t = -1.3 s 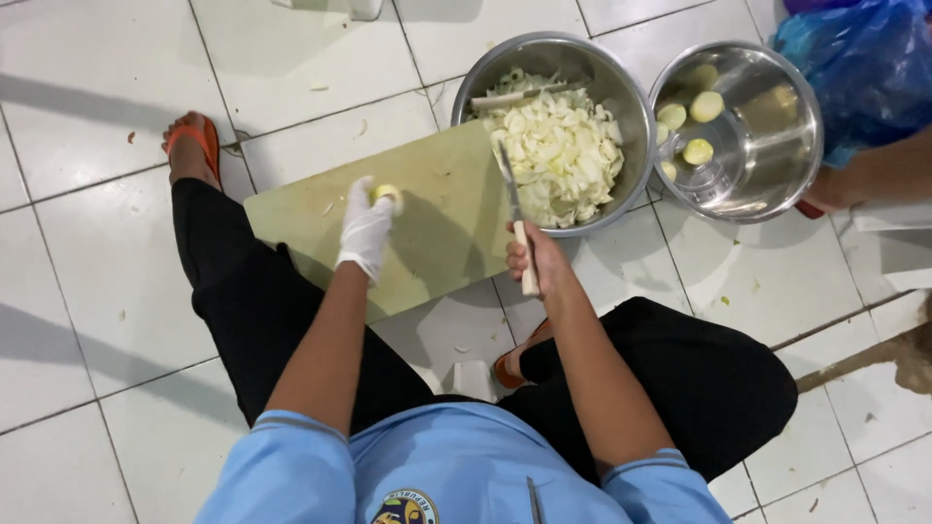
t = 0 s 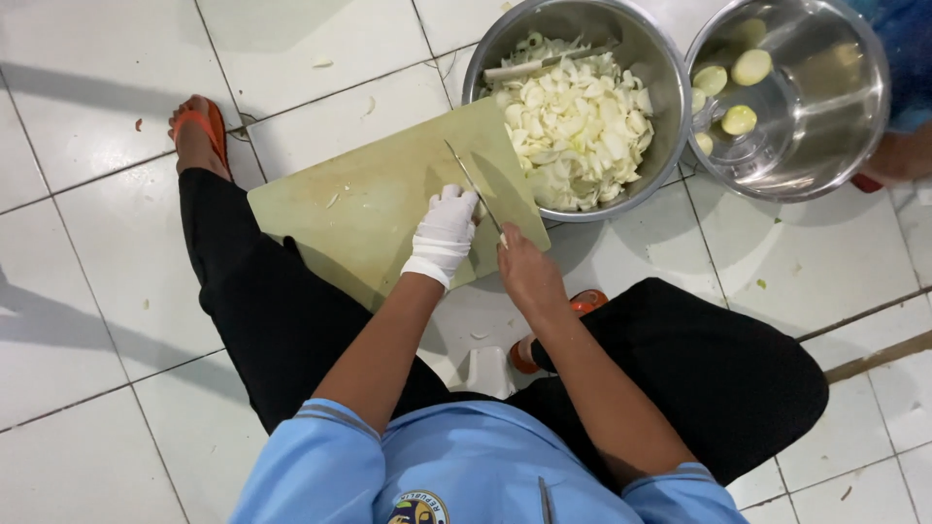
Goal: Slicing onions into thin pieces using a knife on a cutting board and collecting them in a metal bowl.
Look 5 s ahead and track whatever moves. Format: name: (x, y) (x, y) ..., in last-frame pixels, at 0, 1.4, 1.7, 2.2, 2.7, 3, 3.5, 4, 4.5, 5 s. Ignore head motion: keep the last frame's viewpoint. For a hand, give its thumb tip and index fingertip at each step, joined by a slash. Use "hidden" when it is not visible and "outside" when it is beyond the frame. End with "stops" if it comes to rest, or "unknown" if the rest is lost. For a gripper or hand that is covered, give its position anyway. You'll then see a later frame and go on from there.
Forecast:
right hand: (504, 247)/(506, 230) (506, 240)/(506, 221) (502, 247)/(501, 227) (502, 244)/(500, 224) (506, 235)/(504, 223) (501, 225)/(498, 233) (495, 238)/(497, 222) (506, 234)/(507, 215) (502, 238)/(496, 209) (506, 243)/(501, 224)

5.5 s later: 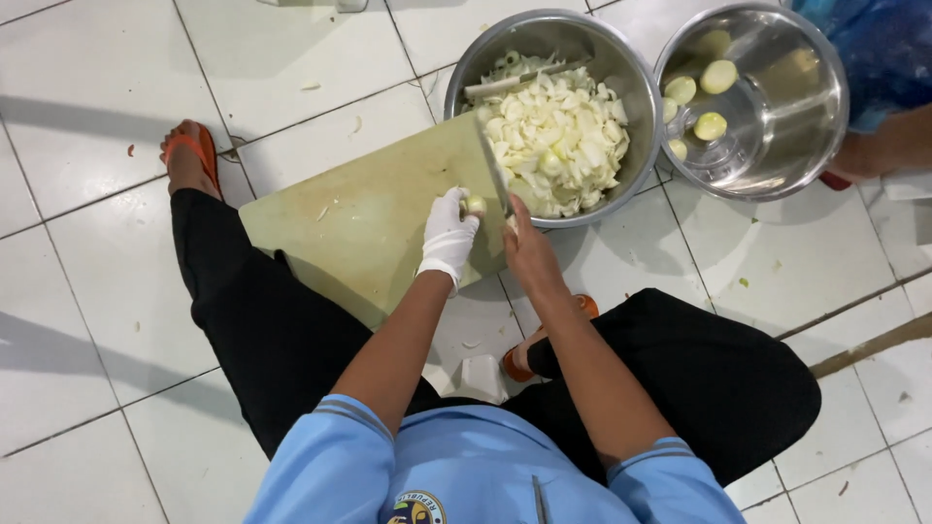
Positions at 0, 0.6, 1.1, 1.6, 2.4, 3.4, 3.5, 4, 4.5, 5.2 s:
white-handled kitchen knife: (498, 179) (485, 185) (483, 183) (482, 185) (485, 191) (483, 187) (478, 186) (472, 197) (465, 204) (473, 196)
left hand: (480, 213)/(469, 197) (480, 210)/(470, 199) (484, 211)/(476, 198) (485, 208)/(479, 201) (486, 208)/(476, 197) (485, 207)/(473, 197) (483, 209)/(470, 197) (463, 215)/(454, 207) stops
right hand: (506, 231)/(512, 195) (503, 234)/(505, 217) (509, 222)/(501, 223) (506, 208)/(503, 227) (507, 231)/(506, 226) (513, 212)/(500, 230) (508, 216)/(500, 222) (494, 244)/(494, 226) (491, 252)/(493, 237) (491, 237)/(495, 223)

